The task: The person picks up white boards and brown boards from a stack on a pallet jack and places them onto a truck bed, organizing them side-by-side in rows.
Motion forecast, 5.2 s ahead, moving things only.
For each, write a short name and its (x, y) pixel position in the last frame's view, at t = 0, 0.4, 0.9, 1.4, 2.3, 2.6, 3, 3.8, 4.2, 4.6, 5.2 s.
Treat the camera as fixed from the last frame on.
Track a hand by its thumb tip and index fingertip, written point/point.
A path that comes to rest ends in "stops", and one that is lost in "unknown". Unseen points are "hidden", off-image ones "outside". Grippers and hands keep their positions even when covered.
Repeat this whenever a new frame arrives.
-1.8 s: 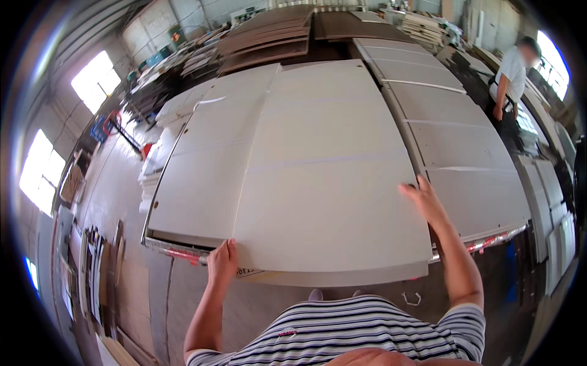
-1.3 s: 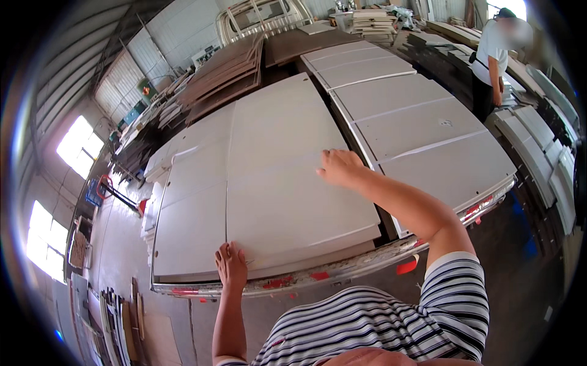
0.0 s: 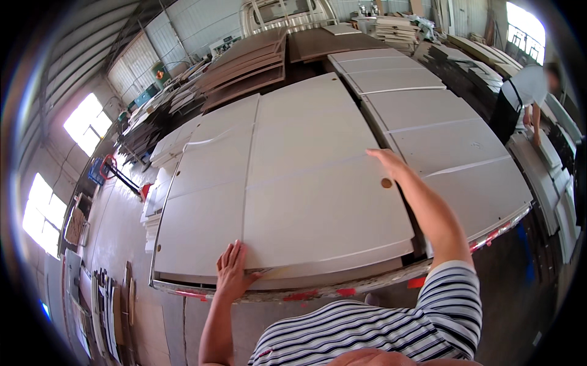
large strapped white board bundle: (312, 172) (303, 160) (218, 169) (203, 178) (307, 170) (312, 172) (317, 165) (315, 163) (318, 167) (317, 167) (310, 166)
left hand: (259, 274)/(244, 246) (275, 279)/(261, 236) (164, 214)/(116, 199) (136, 241)/(131, 233) (246, 284)/(249, 281) (271, 279)/(258, 251) (281, 279)/(267, 251) (269, 226)/(256, 206) (278, 211)/(260, 189) (281, 217)/(261, 194) (280, 226)/(264, 202)
right hand: (367, 150)/(366, 156) (356, 96)/(349, 110) (177, 131)/(192, 82) (269, 222)/(282, 227) (384, 192)/(399, 205) (386, 207)/(400, 188) (381, 180)/(402, 181) (381, 173)/(398, 167) (381, 165)/(397, 176) (381, 162)/(393, 178) (371, 157)/(377, 170)

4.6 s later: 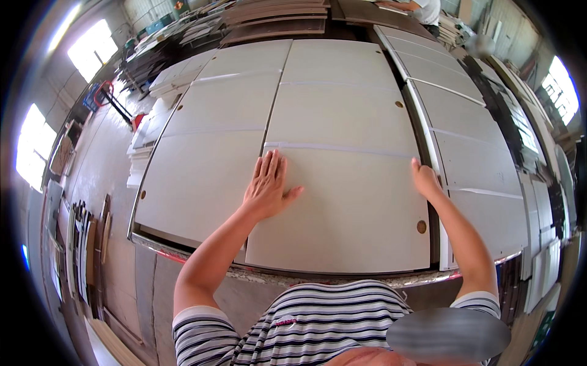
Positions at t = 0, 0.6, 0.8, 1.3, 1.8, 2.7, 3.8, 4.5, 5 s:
large strapped white board bundle: (341, 137) (335, 134) (334, 134) (333, 144) (335, 122) stops
left hand: (297, 187)/(280, 154) (293, 197)/(281, 165) (289, 208)/(274, 178) (287, 200)/(271, 173) (374, 246)/(367, 219) outside (42, 243)/(44, 242) (94, 127)/(96, 128) (161, 127)/(163, 130)
right hand: (413, 157)/(416, 176) (405, 149)/(404, 162) (399, 152)/(399, 159) (448, 288)/(448, 283) (432, 325)/(429, 323) outside (150, 238)/(156, 236) (179, 159)/(183, 162) (202, 128)/(205, 131)

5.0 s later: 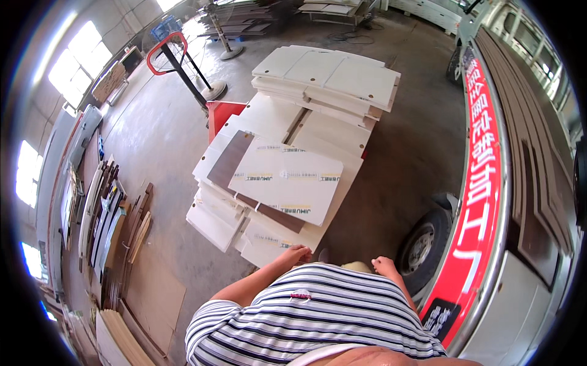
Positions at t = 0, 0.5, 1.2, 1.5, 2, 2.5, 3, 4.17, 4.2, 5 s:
long strapped white board bundle with printed film: (326, 72) (326, 72) (335, 91) (336, 115) (365, 126) (426, 119) (528, 244) outside outside outside
left hand: (307, 248)/(310, 253) (307, 227)/(309, 235) (324, 139)/(329, 148) (303, 126)/(309, 138) (310, 134)/(318, 141) unknown
right hand: (372, 260)/(374, 265) (391, 157)/(394, 164) (374, 137)/(373, 140) (406, 150)/(399, 155) (439, 147)/(439, 152) (469, 161)/(473, 166) (498, 329)/(516, 322) unknown

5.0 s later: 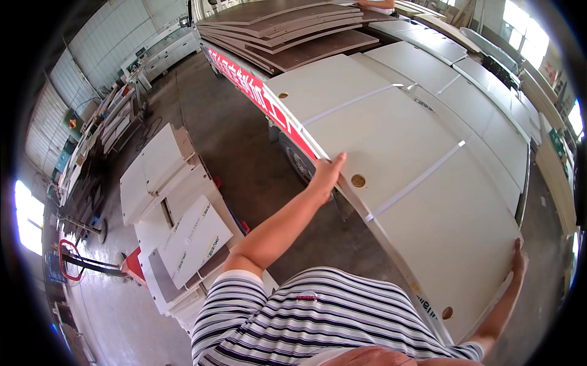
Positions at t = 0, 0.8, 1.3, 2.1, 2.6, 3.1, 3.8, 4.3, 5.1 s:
long strapped white board bundle with printed film: (399, 165) (426, 167) (424, 165) (313, 90) stops
small white board with logo film: (194, 241) (194, 241) (194, 241) (194, 241) (194, 241) (194, 241) (192, 227) (190, 209) (239, 175)
left hand: (345, 156)/(343, 163) (356, 136)/(342, 146) (366, 142)/(350, 138) (285, 294)/(285, 294) (251, 300)/(256, 302) (241, 252)/(247, 255) (229, 230)/(233, 232) (206, 227)/(209, 228) (205, 177)/(209, 180)
right hand: (518, 239)/(516, 253) (518, 203)/(517, 216) (521, 214)/(523, 217) (342, 251)/(343, 245) (264, 223)/(267, 224) (226, 204)/(228, 203) (209, 186)/(211, 186) (215, 184)/(217, 187) (264, 188)/(262, 189)

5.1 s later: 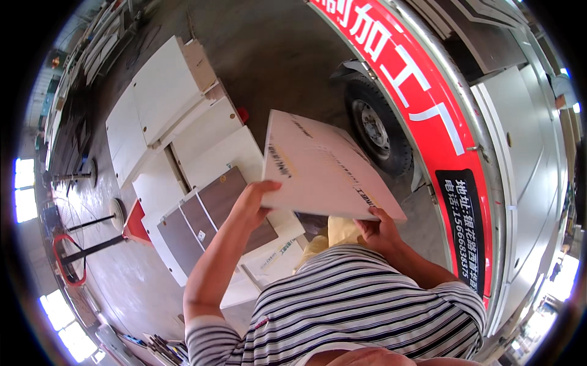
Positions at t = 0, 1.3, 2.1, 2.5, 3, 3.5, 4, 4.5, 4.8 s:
small white board with logo film: (326, 169) (375, 155) stops
strapped brown board bundle: (209, 224) (209, 224) (215, 239) (243, 224) (339, 233) (521, 307) hidden (562, 270) (566, 245)
left hand: (276, 184)/(279, 182) (294, 221)/(296, 222) (275, 248)/(288, 238) (245, 265)/(253, 251) (266, 235)/(279, 226) (400, 265)/(420, 245) (520, 266)/(538, 247) (540, 196)/(550, 191) (544, 180)/(551, 172)
right hand: (372, 209)/(367, 207) (399, 162)/(388, 165) (249, 196)/(250, 190) (295, 198)/(298, 186) (408, 274)/(412, 239) (513, 319)/(522, 302) (504, 316)/(523, 302) (535, 268)/(541, 263) (544, 248)/(547, 245)

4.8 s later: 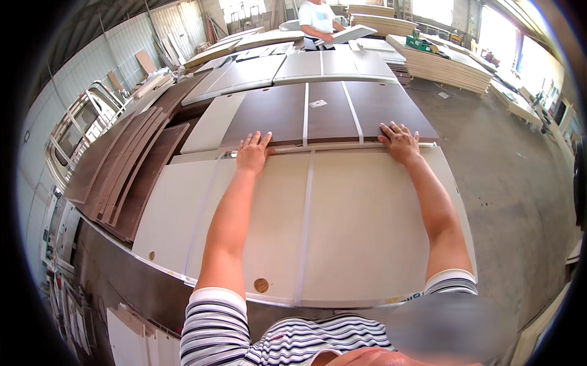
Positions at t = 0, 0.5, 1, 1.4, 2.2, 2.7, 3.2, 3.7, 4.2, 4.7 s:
strapped brown board bundle: (328, 113) (324, 108) (320, 110) (324, 108) (270, 137) hidden hidden hidden hidden hidden
left hand: (271, 148)/(268, 132) (268, 146)/(259, 131) (269, 136)/(257, 130) (264, 136)/(255, 129) (244, 345)/(221, 330) outside outside outside outside outside
right hand: (380, 137)/(384, 125) (398, 134)/(407, 122) (415, 138)/(423, 124) (408, 134)/(413, 124) (368, 112)/(368, 100) (181, 355)/(175, 350) (234, 350)/(237, 347) (218, 351)/(221, 348) (226, 361)/(230, 362) (200, 354)/(205, 350)

